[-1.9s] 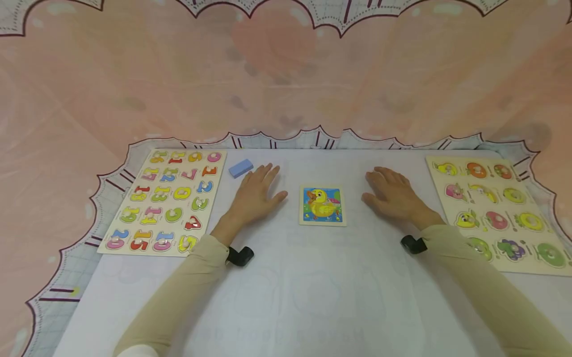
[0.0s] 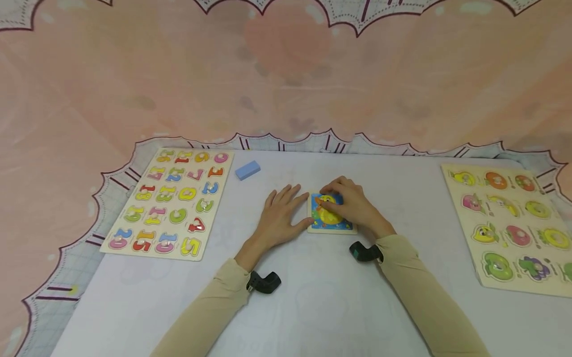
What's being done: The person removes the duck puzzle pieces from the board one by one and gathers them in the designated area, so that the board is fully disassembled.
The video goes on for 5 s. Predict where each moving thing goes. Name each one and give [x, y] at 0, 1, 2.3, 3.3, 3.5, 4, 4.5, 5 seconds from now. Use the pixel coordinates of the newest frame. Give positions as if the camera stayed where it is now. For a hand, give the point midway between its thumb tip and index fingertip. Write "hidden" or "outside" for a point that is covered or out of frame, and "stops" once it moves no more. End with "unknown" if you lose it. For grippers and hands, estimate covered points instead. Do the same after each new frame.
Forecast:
blue jigsaw piece with orange duck beak: [317, 199] [327, 194] [356, 192] [362, 197] stops
right hand: [314, 200] [324, 195] [353, 193] [360, 196] [360, 196] [352, 192] [323, 201] [319, 204]

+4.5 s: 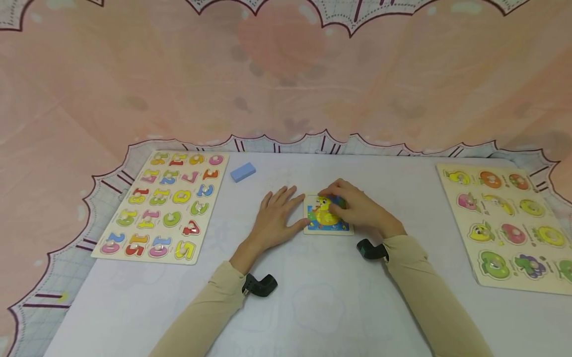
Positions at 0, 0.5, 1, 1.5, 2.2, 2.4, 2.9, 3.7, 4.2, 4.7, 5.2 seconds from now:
jigsaw piece with yellow duck head: [324, 202] [325, 202] [324, 200] [326, 199] [335, 196] [340, 194] [350, 193] [369, 193] [372, 196] [372, 197] [377, 196]
right hand: [319, 202] [315, 205] [314, 201] [318, 197] [330, 192] [334, 190] [344, 187] [364, 188] stops

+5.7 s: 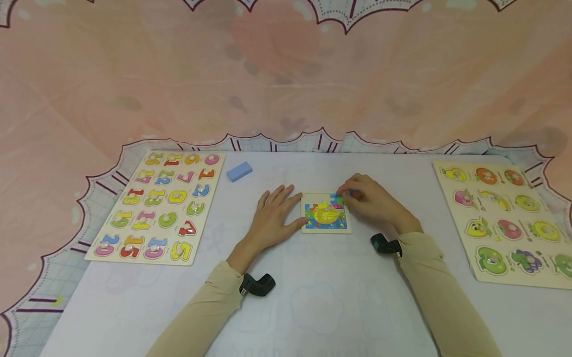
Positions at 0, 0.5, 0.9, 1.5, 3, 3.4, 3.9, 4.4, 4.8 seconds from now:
blue corner jigsaw piece with green and pink patch: [336, 199] [337, 200] [337, 200] [337, 195] [374, 185] [384, 185] [390, 189] [390, 193] [388, 194]
right hand: [335, 198] [326, 206] [325, 204] [326, 198] [366, 185] [374, 184] [381, 188] stops

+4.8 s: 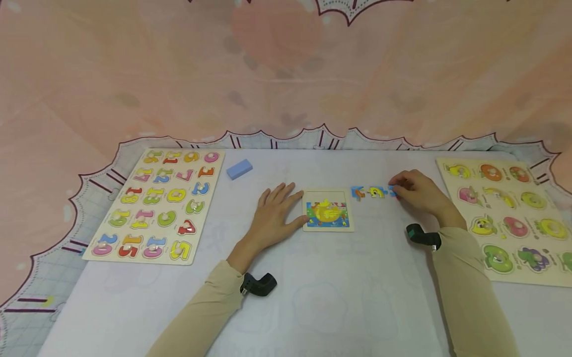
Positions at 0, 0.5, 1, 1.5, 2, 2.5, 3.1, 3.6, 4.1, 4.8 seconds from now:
blue and yellow jigsaw piece with duck chest: [313, 209] [313, 209] [313, 209] [313, 209] [313, 209] [313, 209] [316, 207] [317, 208] [326, 202] [343, 202]
right hand: [385, 187] [385, 178] [362, 182] [333, 196] [316, 205] [314, 207] [314, 206] [314, 206] [321, 199] [341, 198]

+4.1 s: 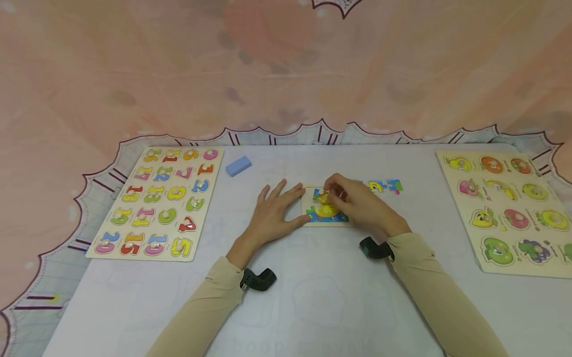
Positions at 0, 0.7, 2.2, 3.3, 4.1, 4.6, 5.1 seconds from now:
blue and yellow jigsaw piece with duck chest: [324, 197] [341, 197] [359, 204] hidden hidden hidden hidden
right hand: [320, 195] [339, 193] [358, 201] [333, 203] [328, 202] stops

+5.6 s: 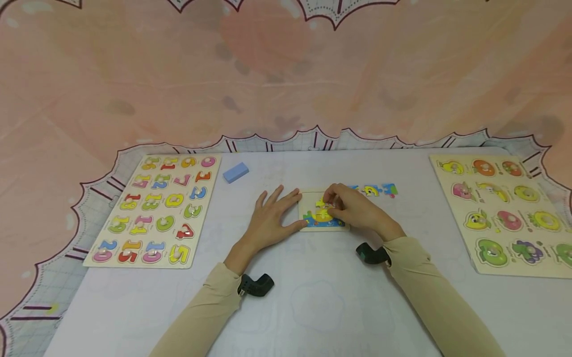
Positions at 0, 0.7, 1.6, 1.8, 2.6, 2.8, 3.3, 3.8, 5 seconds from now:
yellow jigsaw piece with duck body: [324, 209] [328, 205] [363, 205] [371, 207] [373, 209] [372, 211] hidden hidden hidden
right hand: [320, 206] [319, 198] [355, 196] [362, 196] [363, 199] [356, 199] [332, 210] [331, 211] [333, 205]

